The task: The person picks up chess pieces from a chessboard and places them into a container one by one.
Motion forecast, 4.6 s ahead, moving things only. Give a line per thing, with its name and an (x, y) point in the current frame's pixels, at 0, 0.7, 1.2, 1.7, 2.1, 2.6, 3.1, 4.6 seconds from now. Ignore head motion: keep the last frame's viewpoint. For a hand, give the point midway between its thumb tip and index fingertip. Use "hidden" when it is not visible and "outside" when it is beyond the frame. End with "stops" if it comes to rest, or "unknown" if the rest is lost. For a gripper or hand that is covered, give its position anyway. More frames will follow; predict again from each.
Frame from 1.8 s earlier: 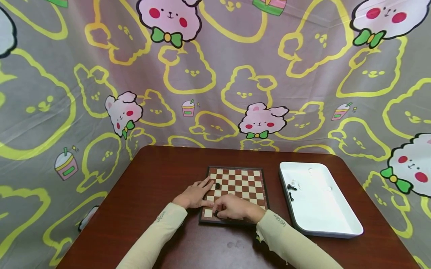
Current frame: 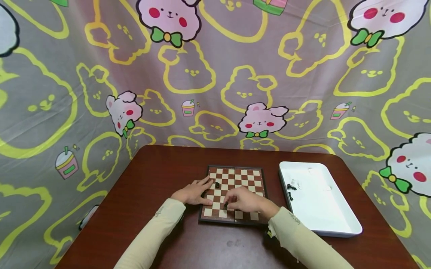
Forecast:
black chess pawn: (226, 205) (268, 181) (295, 180) (302, 189) stops
right hand: (225, 206) (267, 182) (295, 180) (305, 179) (284, 180) (246, 188) (223, 188) (217, 188)

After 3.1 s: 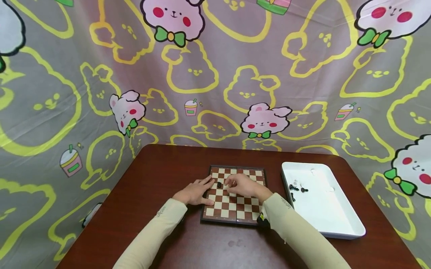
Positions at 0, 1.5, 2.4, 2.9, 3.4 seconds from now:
black chess piece: (220, 185) (220, 185) (260, 178) (295, 181) (312, 188)
right hand: (225, 189) (219, 188) (260, 180) (295, 182) (312, 190)

